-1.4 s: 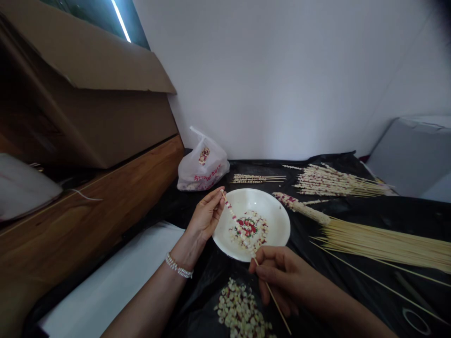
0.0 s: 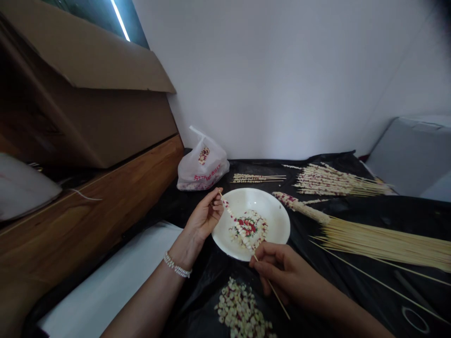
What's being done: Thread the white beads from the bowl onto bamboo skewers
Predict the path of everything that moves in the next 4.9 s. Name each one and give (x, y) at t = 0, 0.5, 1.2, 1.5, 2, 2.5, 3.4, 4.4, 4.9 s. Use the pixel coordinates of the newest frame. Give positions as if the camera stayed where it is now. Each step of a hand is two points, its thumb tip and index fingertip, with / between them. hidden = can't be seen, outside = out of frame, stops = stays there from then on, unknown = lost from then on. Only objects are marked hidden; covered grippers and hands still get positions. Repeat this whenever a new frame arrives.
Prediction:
bamboo skewer with white and red beads: (254, 253) (254, 253) (259, 239) (259, 239) (259, 239) (259, 240) (254, 249) (254, 253) (255, 256)
left hand: (218, 191)/(220, 189) (221, 193)/(222, 191) (230, 223)/(236, 194) (235, 217)/(237, 194) (232, 205)/(235, 194) (231, 203)/(234, 195) (216, 193)/(217, 187) stops
right hand: (248, 260)/(254, 271) (248, 260)/(254, 269) (255, 248)/(258, 256) (255, 246)/(258, 256) (255, 247)/(257, 256) (255, 247)/(258, 257) (249, 256)/(253, 267) (249, 258)/(252, 269) (249, 259)/(253, 271)

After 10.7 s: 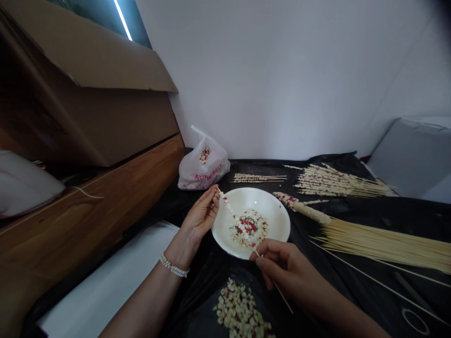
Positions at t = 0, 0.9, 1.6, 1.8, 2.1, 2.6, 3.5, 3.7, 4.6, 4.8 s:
left hand: (214, 193)/(215, 187) (216, 193)/(215, 187) (218, 194)/(216, 189) (213, 190)/(215, 186) (213, 191)/(217, 189) (216, 192)/(218, 189) (220, 193)/(223, 192) (219, 192)/(223, 191) stops

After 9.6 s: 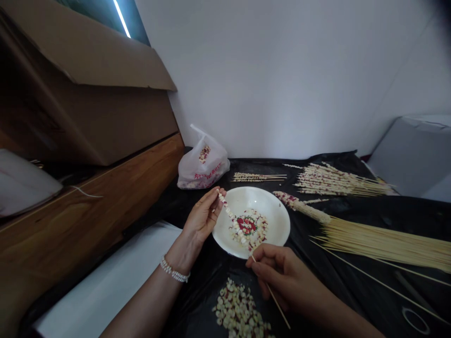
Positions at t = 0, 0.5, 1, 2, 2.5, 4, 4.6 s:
bamboo skewer with white and red beads: (252, 256) (253, 255) (252, 256) (273, 225) (274, 171) hidden hidden
bare bamboo skewer: (378, 281) (378, 281) (378, 281) (378, 281) (378, 281) (422, 287) (411, 282)
left hand: (217, 194)/(218, 189) (216, 191)/(218, 187) (215, 191)/(217, 190) (227, 203)/(231, 192) (233, 216)/(238, 196) (233, 210)/(236, 192) (234, 216)/(238, 197)
right hand: (246, 262)/(251, 273) (246, 261)/(252, 273) (244, 263)/(252, 276) (272, 230)/(269, 240) (283, 178)/(284, 176) (355, 249)/(342, 245) (363, 256)/(350, 246)

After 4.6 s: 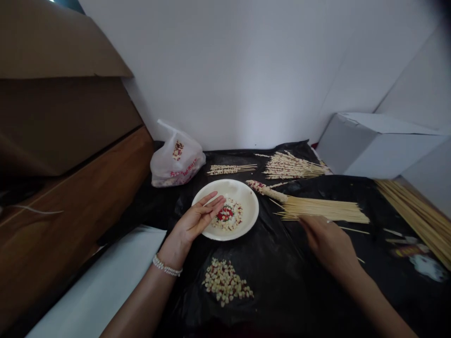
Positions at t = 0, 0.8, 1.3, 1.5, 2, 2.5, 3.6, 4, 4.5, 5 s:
bare bamboo skewer: (321, 236) (253, 223) (258, 219) (257, 221) (258, 245) (249, 244) (250, 243) (252, 246) (253, 248) (251, 240)
left hand: (213, 211)/(215, 193) (216, 197)/(239, 193) (241, 208)/(243, 204) (240, 211)/(239, 207) (216, 201)/(212, 196) (219, 197)/(215, 194) (218, 196)/(218, 192) (219, 197)/(220, 195) (225, 200)/(224, 199) (224, 199)/(223, 196)
right hand: (302, 224)/(296, 219) (242, 221)/(232, 213) (246, 216)/(240, 210) (245, 218)/(238, 210) (239, 225)/(234, 230) (235, 227)/(232, 232) stops

